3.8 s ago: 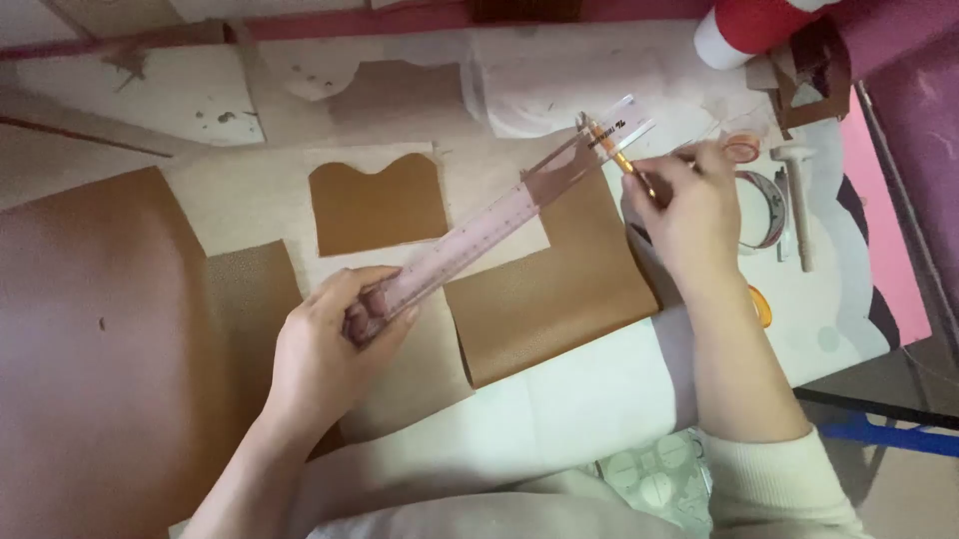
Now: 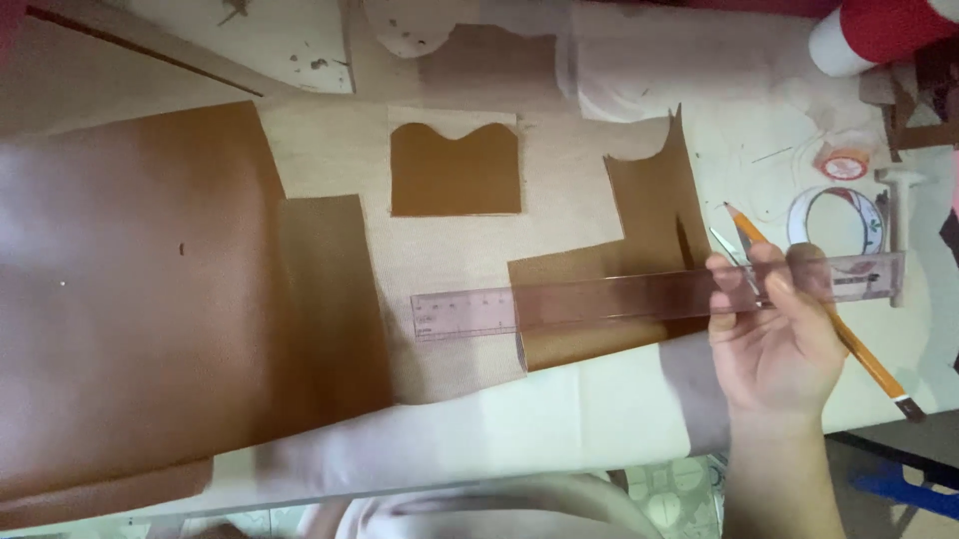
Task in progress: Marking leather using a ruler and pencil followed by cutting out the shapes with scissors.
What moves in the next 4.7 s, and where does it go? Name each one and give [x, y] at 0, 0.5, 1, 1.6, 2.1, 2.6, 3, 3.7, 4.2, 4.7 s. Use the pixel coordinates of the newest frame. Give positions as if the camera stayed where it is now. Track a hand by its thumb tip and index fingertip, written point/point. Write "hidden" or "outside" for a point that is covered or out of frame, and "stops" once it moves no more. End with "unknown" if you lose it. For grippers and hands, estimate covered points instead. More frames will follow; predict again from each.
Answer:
clear pink plastic ruler: [659, 295] [556, 357] [516, 292] [755, 281] [759, 316] [742, 262] [703, 251] [828, 336] [946, 416] [823, 327]
orange pencil: [824, 311] [730, 437] [721, 377] [841, 378] [932, 340] [914, 297] [870, 265] hidden hidden outside
large brown leather sheet with beige backing: [547, 255] [547, 255] [547, 255] [547, 255] [547, 255] [547, 255] [542, 256] [554, 285] [569, 303] [572, 296]
left hand: [129, 488]/[111, 515] [476, 268]/[477, 222] [450, 236]/[432, 170] [552, 386]/[573, 388] [559, 380]/[582, 355] [517, 321]/[516, 309] [587, 401]/[596, 329] [573, 425]/[605, 398] [552, 410]/[575, 373] [536, 345]/[576, 297]
right hand: [770, 279]/[794, 269] [804, 514]/[735, 476] [622, 392]/[680, 373] [752, 278]/[792, 266] [886, 281]/[889, 256] [837, 230]/[892, 273] [796, 220]/[855, 250] unknown

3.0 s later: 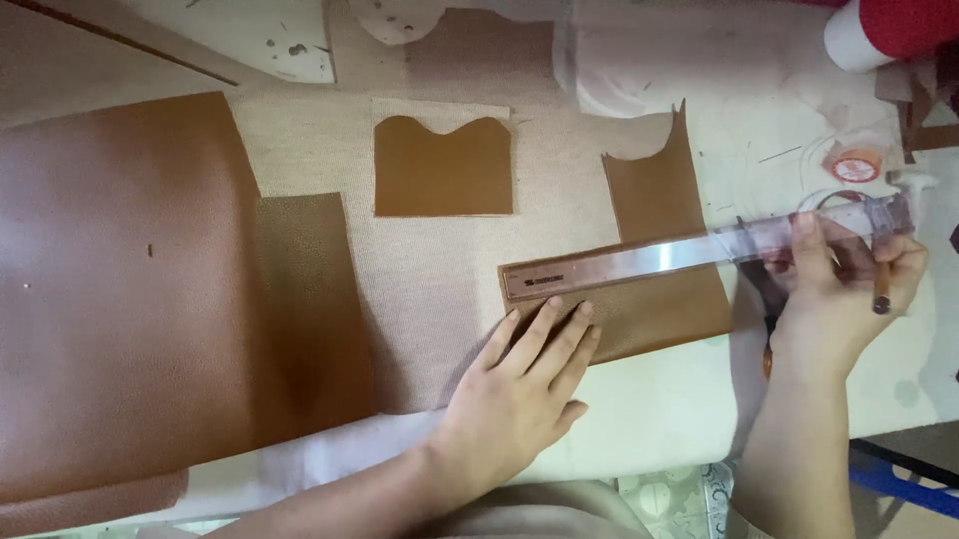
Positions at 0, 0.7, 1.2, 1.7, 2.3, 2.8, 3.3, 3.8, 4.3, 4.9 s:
clear pink plastic ruler: [707, 250] [834, 342] [953, 427] [829, 332] [802, 333] [675, 257] [418, 226] [581, 97] [516, 204] [526, 245]
orange pencil: [883, 269] hidden hidden outside [921, 400] [768, 405] [789, 331] [662, 205] [598, 192] [656, 269]
large brown leather sheet with beige backing: [539, 255] [552, 289] [568, 309] [571, 301] [569, 302] [569, 302] [575, 285] [501, 248] [450, 215] [453, 210]
left hand: [583, 405]/[594, 332] [569, 432]/[602, 406] [547, 416]/[572, 377] [532, 348]/[575, 298] [619, 410]/[613, 378] [502, 370]/[496, 358] [300, 340]/[302, 313] [404, 317]/[395, 297] [394, 337]/[401, 286] [449, 318]/[425, 324]

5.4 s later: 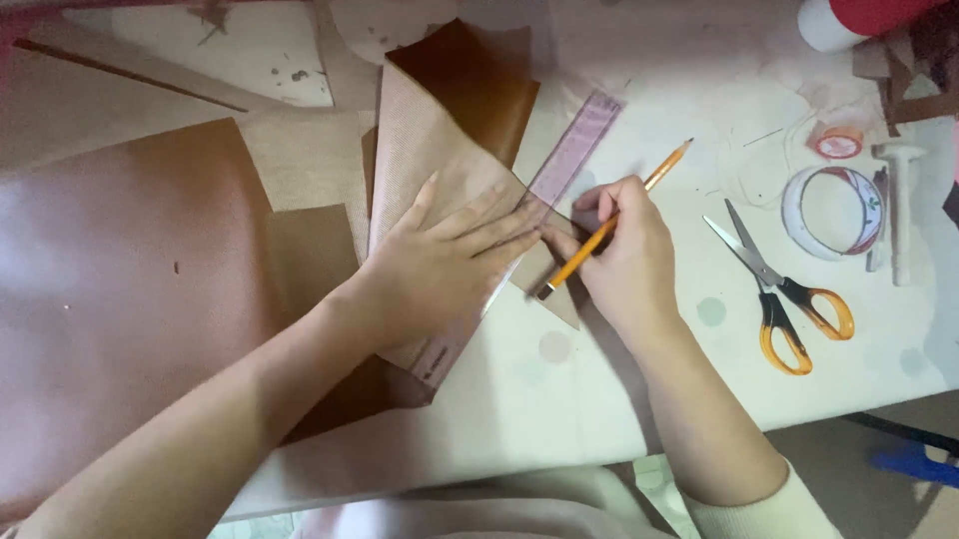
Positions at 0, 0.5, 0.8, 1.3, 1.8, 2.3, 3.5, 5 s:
orange pencil: [614, 220] [627, 238] [631, 240] [660, 282] [637, 302] [654, 290] [658, 283] [700, 230]
orange and black scissors: [773, 284] [773, 284] [773, 284] [773, 284] [773, 284] [773, 284] [773, 284] [777, 326]
large brown leather sheet with beige backing: [442, 202] [442, 202] [442, 202] [442, 202] [442, 202] [442, 202] [442, 202] [437, 230]
left hand: [501, 280]/[540, 233] [486, 278]/[521, 224] [492, 279]/[524, 224] [493, 280]/[527, 222] [494, 277]/[526, 222] [495, 280]/[526, 224] [494, 276]/[527, 221] [515, 223]/[526, 208]
right hand: [545, 235]/[610, 229] [556, 247]/[613, 238] [577, 237]/[623, 232] [600, 227]/[606, 244] [549, 254]/[578, 295] [573, 231]/[587, 282] [590, 214]/[601, 260] [776, 389]/[830, 373]

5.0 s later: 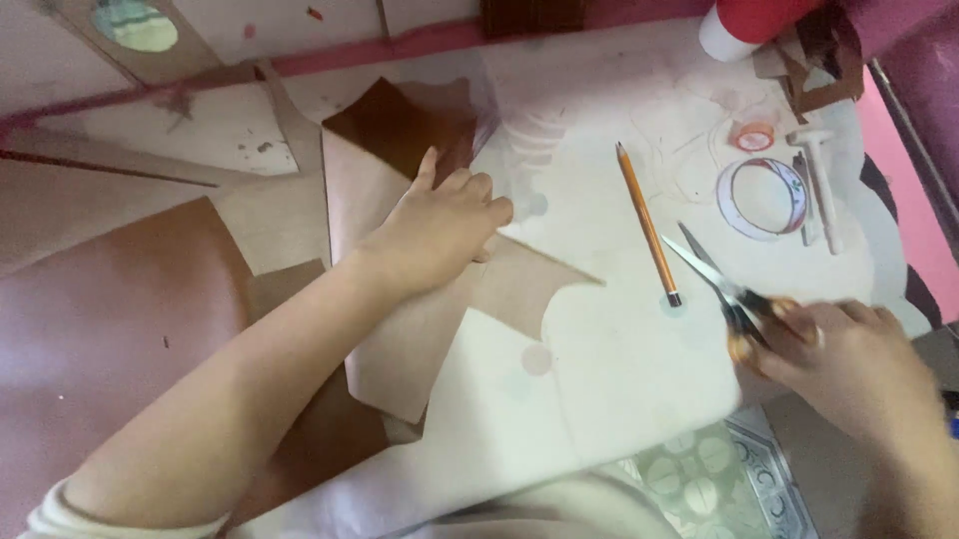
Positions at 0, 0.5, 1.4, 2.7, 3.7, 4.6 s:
orange and black scissors: [737, 299] [715, 446] [536, 318] [533, 317] [533, 312] [537, 298]
large brown leather sheet with beige backing: [412, 262] [433, 265] [442, 271] [432, 267] [433, 262] [435, 258]
left hand: [480, 242]/[488, 227] [517, 208]/[508, 205] [500, 172]/[493, 175] [481, 169]/[481, 180] [487, 177]/[485, 184] [492, 175]/[486, 189]
right hand: [747, 357]/[792, 335] [696, 511]/[678, 453] [506, 343]/[554, 372] [512, 346]/[539, 388] [512, 343]/[542, 379] [517, 327]/[542, 366]

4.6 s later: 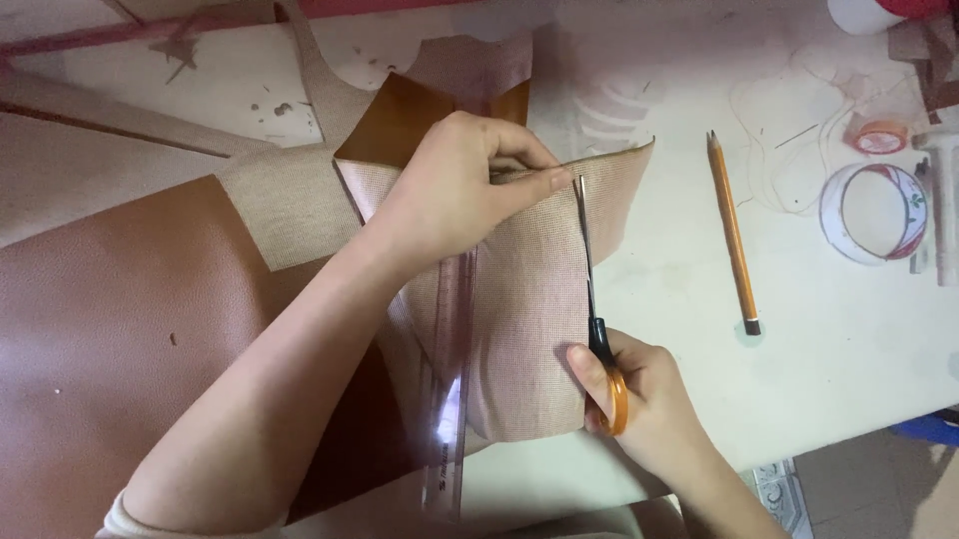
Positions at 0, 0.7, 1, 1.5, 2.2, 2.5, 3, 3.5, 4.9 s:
clear pink plastic ruler: [456, 287] [456, 287] [456, 287] [456, 287] [456, 287] [456, 287] [456, 287] [488, 304] [548, 325]
orange and black scissors: [596, 317] [596, 302] [595, 299] [593, 283] [765, 355] [708, 369] [645, 223] [606, 219] [771, 250]
large brown leather sheet with beige backing: [491, 277] [490, 283] [492, 285] [491, 286] [496, 297] [496, 297] [481, 303] [493, 283] [585, 311]
small leather offcut with pointed curved edge: hidden hidden hidden [627, 223] [605, 215] [647, 132] [418, 327] [502, 298] [495, 325]
left hand: [570, 178]/[559, 193] [576, 192]/[563, 208] [581, 201]/[562, 218] [583, 217]/[569, 228] [600, 251]/[581, 164] [695, 156]/[647, 126] [453, 303]/[448, 273] [501, 337]/[479, 297] [554, 329]/[547, 314]
right hand: [570, 349]/[594, 393] [570, 333]/[597, 373] [569, 327]/[602, 368] [573, 311]/[570, 354] [759, 417]/[775, 413] [747, 426]/[764, 376] [567, 285]/[605, 231] [565, 269]/[600, 245] [759, 297]/[803, 259]

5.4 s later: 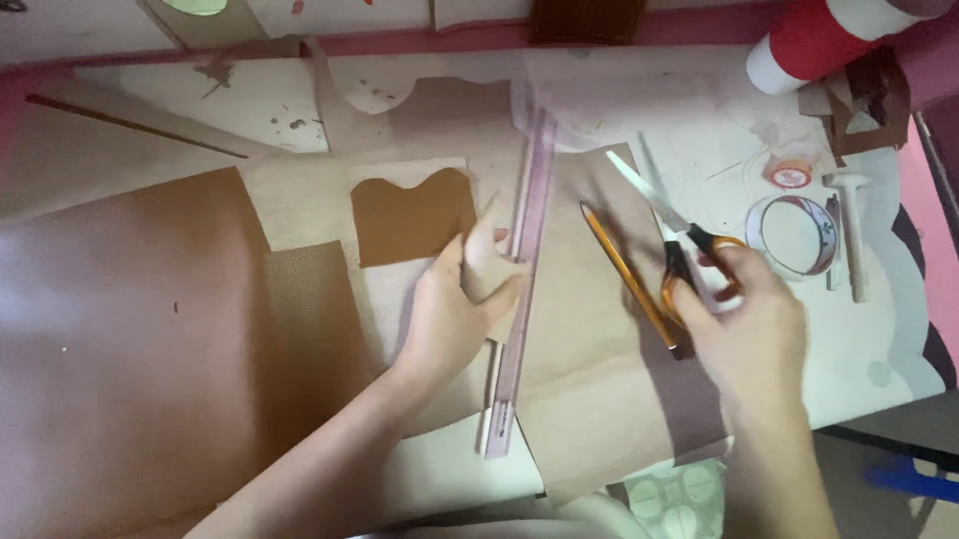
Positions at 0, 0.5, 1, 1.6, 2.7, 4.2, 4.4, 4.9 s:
clear pink plastic ruler: [520, 284] [521, 269] [521, 269] [533, 272] [563, 264] stops
orange and black scissors: [679, 234] [666, 256] stops
small leather offcut with pointed curved edge: [489, 269] [515, 292] [518, 289] [360, 220] [349, 295] [358, 302] [364, 297] [373, 305]
left hand: [525, 283]/[498, 261] [520, 296]/[513, 251] [507, 286]/[495, 205] [321, 208]/[317, 180] [330, 231]/[355, 224] [337, 231]/[357, 228] [346, 233]/[361, 225] [392, 223]/[360, 198]
right hand: [672, 285]/[704, 257] [682, 291]/[711, 266] [543, 304]/[544, 301] [505, 316]/[554, 279] [490, 238]/[487, 235] [470, 244]/[455, 235] stops

